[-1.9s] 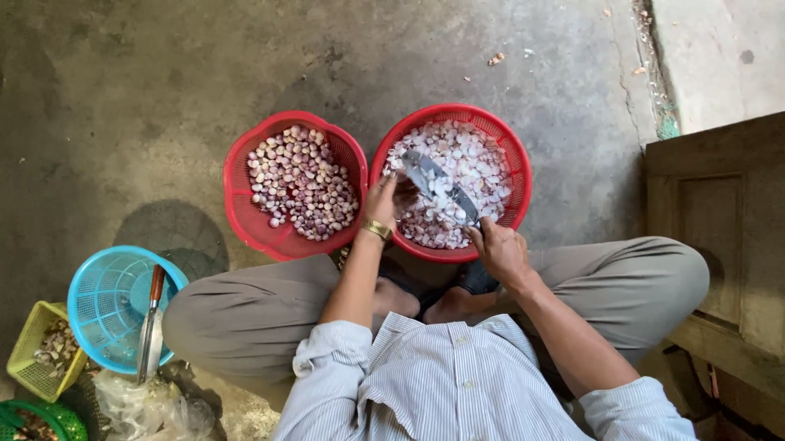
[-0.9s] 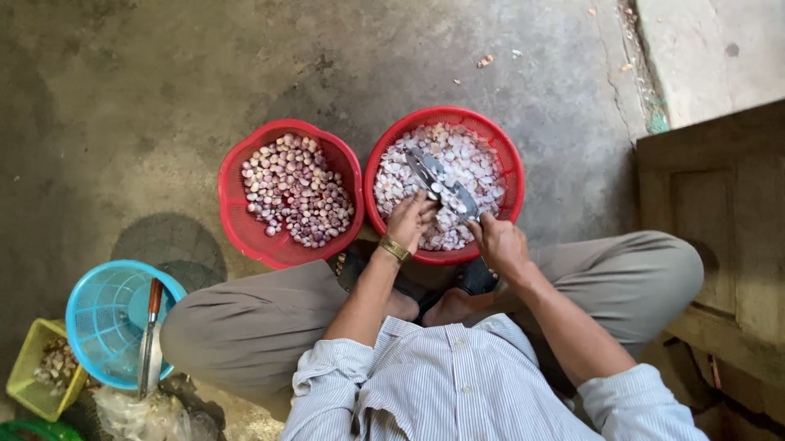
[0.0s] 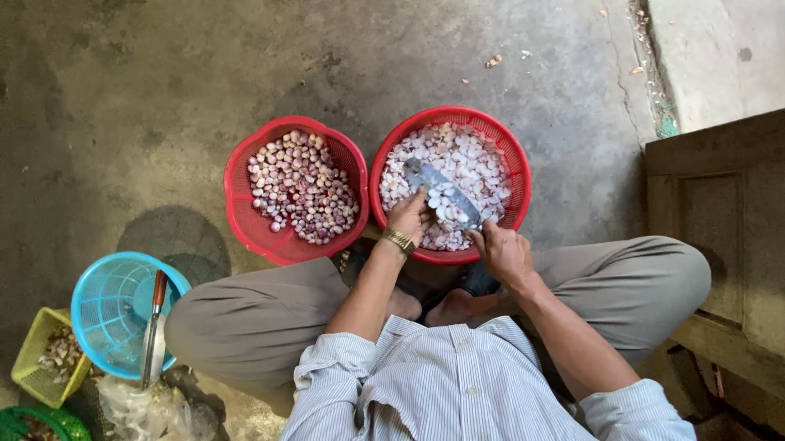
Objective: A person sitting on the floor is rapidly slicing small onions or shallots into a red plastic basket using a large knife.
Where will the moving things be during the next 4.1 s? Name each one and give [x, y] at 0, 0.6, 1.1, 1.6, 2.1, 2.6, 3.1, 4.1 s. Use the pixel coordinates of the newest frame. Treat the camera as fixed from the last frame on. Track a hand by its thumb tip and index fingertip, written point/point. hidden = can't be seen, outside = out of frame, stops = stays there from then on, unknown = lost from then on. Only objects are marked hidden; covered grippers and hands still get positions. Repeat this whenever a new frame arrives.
large steel slicing knife: [444, 192] [451, 188] [439, 191] [445, 185] [440, 208] [438, 196] [438, 197] [451, 188]
left hand: [421, 188]/[421, 200] [342, 213]/[333, 204] [360, 171]/[357, 168] [416, 195]/[423, 195] [401, 174]/[412, 186] [417, 188]/[417, 197] [421, 185]/[417, 192] [343, 189]/[341, 186]

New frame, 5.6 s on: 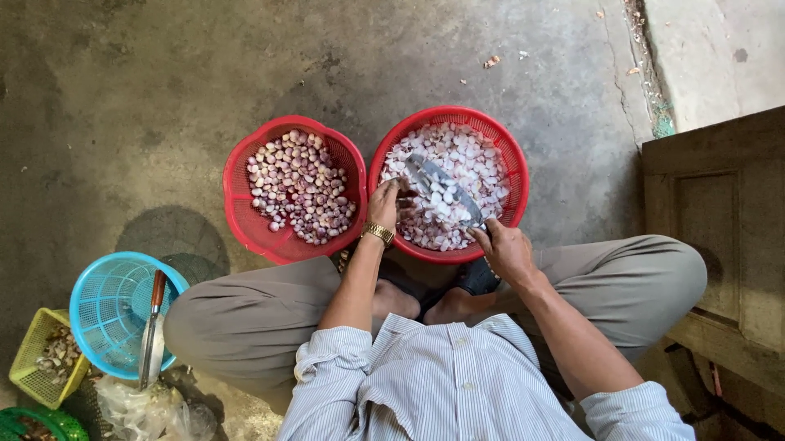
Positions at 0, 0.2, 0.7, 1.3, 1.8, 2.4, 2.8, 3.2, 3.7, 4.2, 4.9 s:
large steel slicing knife: [445, 189] [433, 202] [443, 191] [448, 188] [443, 198] [440, 200] [457, 182] [451, 189] [448, 189] [430, 199] [442, 195]
handful of peeled shallots: hidden hidden hidden hidden hidden hidden hidden hidden [325, 191] [393, 198] [417, 211]
left hand: [400, 181]/[408, 185] [404, 191]/[409, 182] [414, 191]/[422, 195] [421, 183]/[425, 198] [417, 190]/[419, 200] [415, 189]/[419, 200] [408, 184]/[397, 168] [337, 193]/[333, 192] [333, 189]/[328, 185] [398, 184]/[400, 176] [408, 182]/[418, 189]

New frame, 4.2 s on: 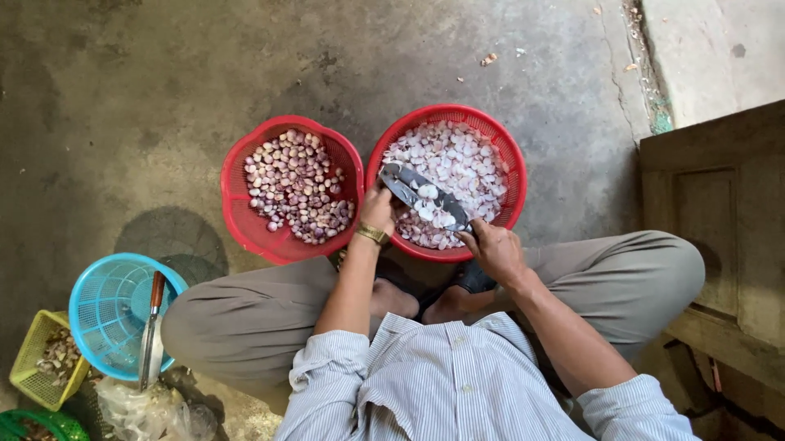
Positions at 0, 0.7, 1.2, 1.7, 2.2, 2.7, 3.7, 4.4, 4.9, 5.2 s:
large steel slicing knife: [426, 197] [437, 192] [441, 190] [439, 196] [439, 198] [437, 196] [444, 191] [493, 164] [459, 178] [430, 212]
handful of peeled shallots: [389, 196] [412, 209] [421, 212] [418, 211] [405, 205] [416, 207] [423, 204] [411, 197] [403, 192] [398, 214]
left hand: [393, 182]/[395, 174] [403, 180]/[414, 187] [416, 186]/[424, 193] [419, 204]/[419, 199] [394, 183]/[404, 187] [408, 183]/[415, 194] [423, 178]/[423, 189] [446, 151]/[443, 138] [389, 174]/[400, 179] [389, 178]/[401, 188]
right hand: [461, 234]/[474, 230] [464, 231]/[480, 236] [467, 228]/[484, 235] [465, 231]/[479, 237] [466, 237]/[483, 241] [465, 235]/[482, 239] [472, 231]/[488, 238] [499, 213]/[504, 225] [478, 230]/[490, 234] [462, 250]/[479, 251]

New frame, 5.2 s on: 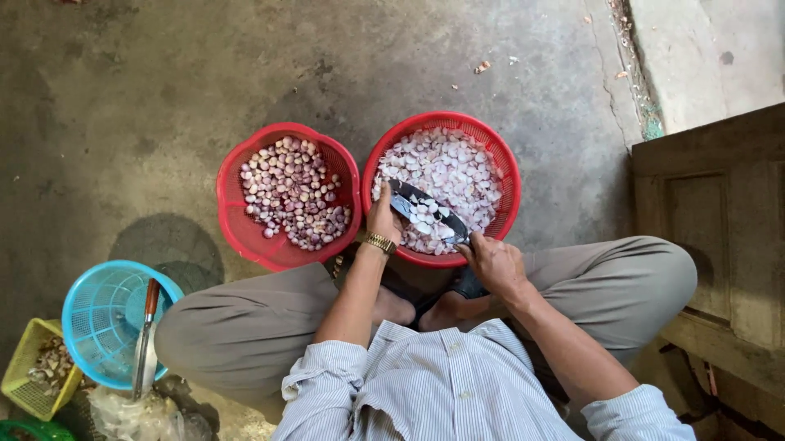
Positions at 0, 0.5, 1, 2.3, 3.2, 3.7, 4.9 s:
large steel slicing knife: [428, 212] [436, 196] [429, 205] [434, 204] [420, 204] [432, 197] [434, 192]
handful of peeled shallots: [396, 214] [413, 218] [406, 216] hidden hidden hidden hidden
left hand: [387, 179]/[399, 188] [402, 194]/[411, 201] [400, 191]/[405, 201] [330, 209]/[328, 212] [396, 200]/[400, 191] [404, 208]/[408, 200] [416, 196]/[420, 207]

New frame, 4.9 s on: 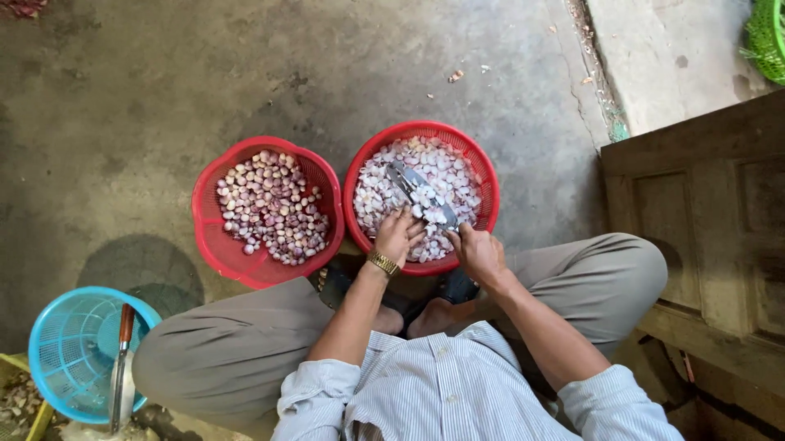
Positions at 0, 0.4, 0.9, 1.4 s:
large steel slicing knife: [423, 195] [418, 208] [413, 209] [425, 192]
left hand: [406, 200]/[410, 210] [395, 197]/[399, 212] [395, 201]/[396, 202] [420, 204]/[420, 209]

